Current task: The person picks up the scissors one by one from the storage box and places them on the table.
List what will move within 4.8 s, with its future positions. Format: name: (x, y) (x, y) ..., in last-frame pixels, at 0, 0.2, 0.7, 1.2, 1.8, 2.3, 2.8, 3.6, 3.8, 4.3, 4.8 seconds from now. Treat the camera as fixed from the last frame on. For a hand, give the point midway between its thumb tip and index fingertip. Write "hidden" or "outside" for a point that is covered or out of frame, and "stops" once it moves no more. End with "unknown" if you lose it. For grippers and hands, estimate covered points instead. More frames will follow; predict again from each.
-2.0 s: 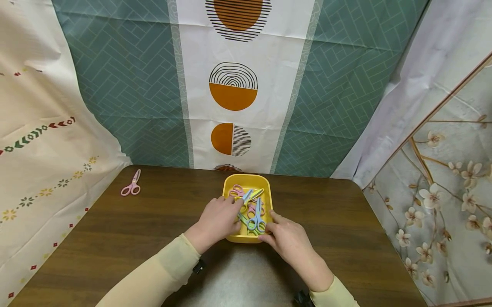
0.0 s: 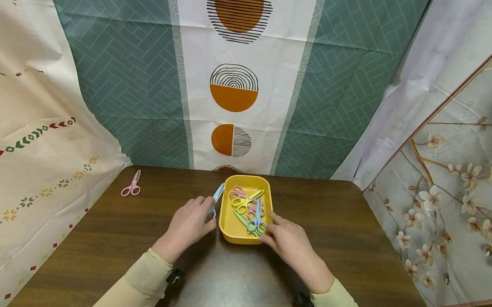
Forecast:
light blue scissors: (214, 200) (213, 200) (206, 202) (204, 205) (198, 208) (194, 209) (192, 208) (191, 208) stops
left hand: (210, 213) (207, 214) (202, 215) (198, 217) (193, 221) (189, 221) (188, 220) (186, 220) (187, 220) (190, 221) (191, 229)

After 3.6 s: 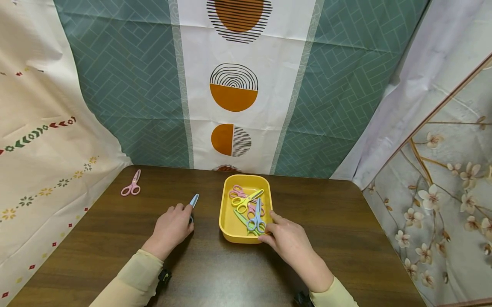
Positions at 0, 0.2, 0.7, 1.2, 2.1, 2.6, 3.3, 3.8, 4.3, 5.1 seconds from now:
light blue scissors: (191, 207) (191, 207) (190, 207) (188, 210) (186, 207) (180, 200) (171, 190) (164, 185) (159, 183) (154, 183)
left hand: (186, 219) (187, 220) (189, 221) (191, 228) (191, 228) (186, 220) (176, 208) (171, 201) (166, 197) (160, 197)

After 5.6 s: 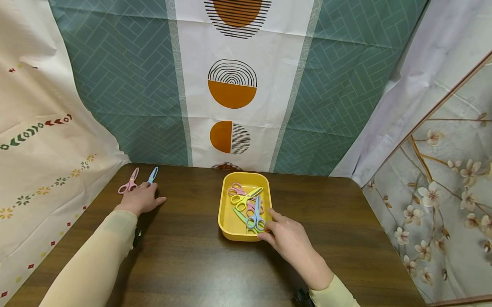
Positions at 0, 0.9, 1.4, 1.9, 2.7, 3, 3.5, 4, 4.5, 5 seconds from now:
left hand: (156, 194) (156, 192) (156, 186) (168, 185) (189, 189) (197, 191) (209, 196) (223, 204) (234, 208) (243, 210)

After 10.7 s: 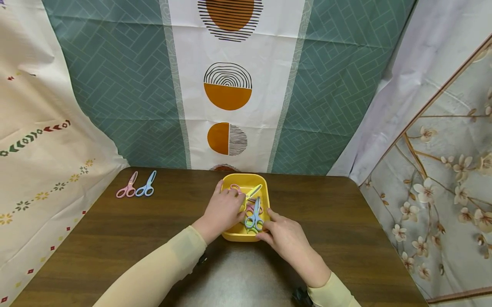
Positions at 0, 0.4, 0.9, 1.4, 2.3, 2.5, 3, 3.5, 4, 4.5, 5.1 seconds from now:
yellow scissors: (248, 197) (245, 196) (239, 196) (232, 197) (212, 199) (207, 201) (202, 207) (196, 208) (191, 210) (188, 209) (186, 208)
left hand: (241, 206) (240, 205) (233, 205) (226, 206) (207, 208) (203, 209) (199, 213) (192, 216) (187, 220) stops

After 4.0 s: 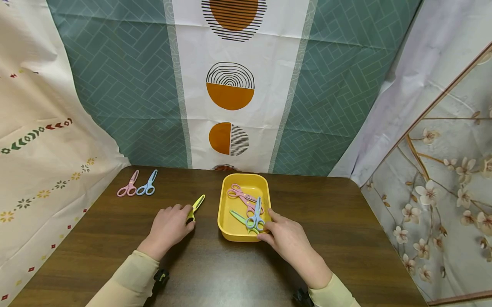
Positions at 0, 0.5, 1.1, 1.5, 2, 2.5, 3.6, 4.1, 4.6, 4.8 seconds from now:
yellow scissors: (192, 210) (189, 209) (188, 207) (187, 207) (187, 209) (186, 209) (184, 200) (181, 195) (179, 191) (178, 189)
left hand: (188, 219) (186, 219) (184, 220) (187, 221) (190, 228) (190, 230) (191, 218) (188, 214) (185, 209) (183, 207)

